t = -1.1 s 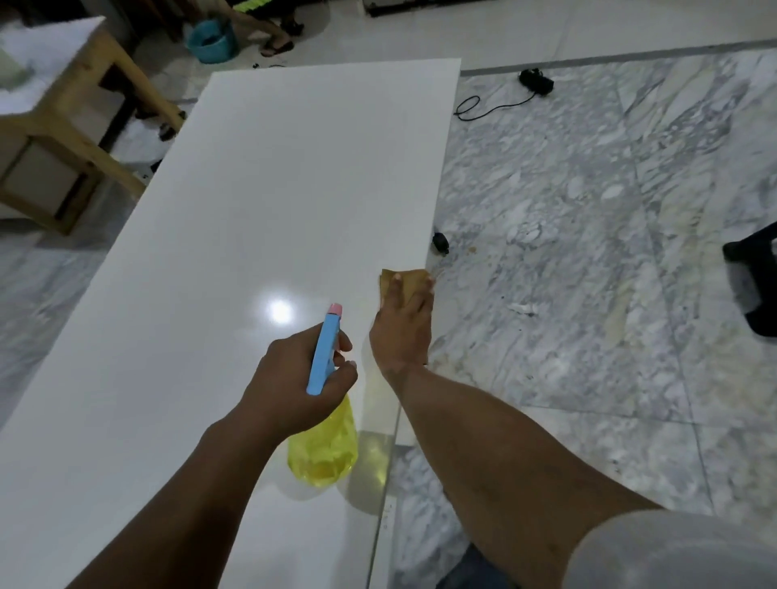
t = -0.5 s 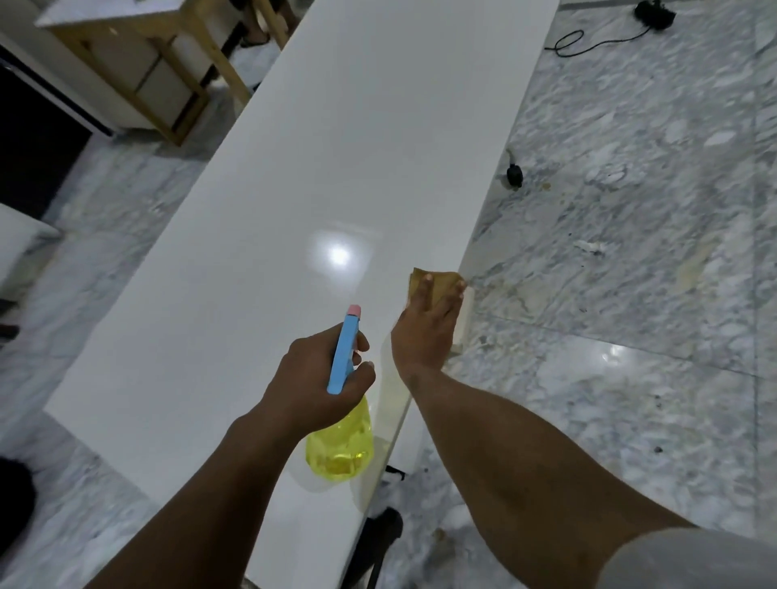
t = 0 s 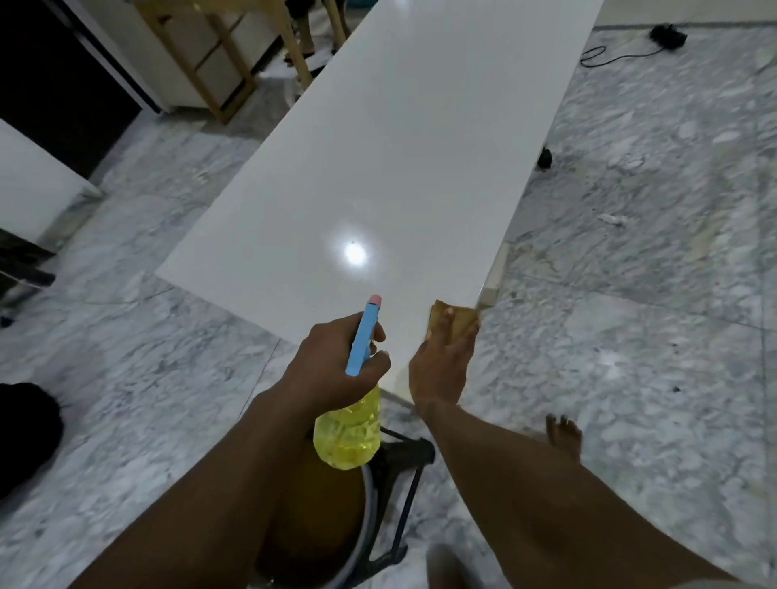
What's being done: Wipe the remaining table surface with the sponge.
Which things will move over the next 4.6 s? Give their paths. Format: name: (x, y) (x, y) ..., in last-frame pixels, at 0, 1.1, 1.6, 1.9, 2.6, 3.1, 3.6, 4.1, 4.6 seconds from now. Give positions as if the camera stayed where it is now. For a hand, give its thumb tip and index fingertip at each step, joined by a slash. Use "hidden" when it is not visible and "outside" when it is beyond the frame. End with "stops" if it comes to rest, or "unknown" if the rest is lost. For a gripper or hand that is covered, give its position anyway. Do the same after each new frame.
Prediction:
yellow spray bottle with blue trigger head: (351, 407) (184, 546) (277, 485) (318, 442) outside (60, 527) outside outside (66, 202)
flat brown sponge cloth: (453, 321) (348, 466) (467, 264) (453, 288) (327, 528) (201, 390) (55, 343) (31, 284) (168, 214)
left hand: (387, 354)/(383, 342) (235, 479)/(236, 454) (322, 436)/(330, 417) (357, 399)/(362, 383) (205, 581)/(191, 578) (103, 470)/(110, 443) outside outside (86, 181)/(100, 165)
right hand: (426, 346)/(448, 314) (332, 437)/(338, 439) (483, 276)/(467, 258) (447, 315)/(450, 294) (342, 505)/(333, 506) (216, 377)/(211, 368) (50, 335)/(66, 328) (28, 273)/(43, 270) (166, 205)/(184, 209)

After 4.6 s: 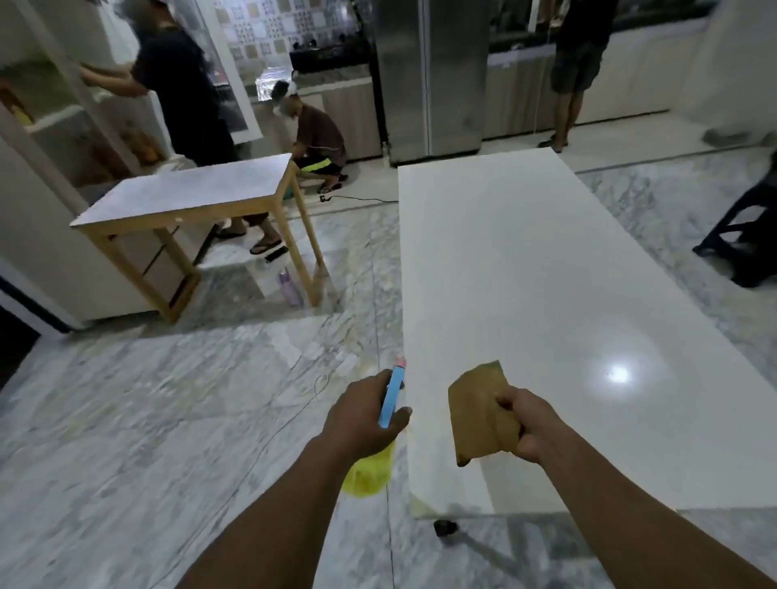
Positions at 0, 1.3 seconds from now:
yellow spray bottle with blue trigger head: (373, 447) (465, 358)
flat brown sponge cloth: (482, 413) (493, 450)
left hand: (411, 406)/(401, 383) (491, 358)/(504, 347)
right hand: (497, 402)/(492, 401) (449, 427)/(476, 431)

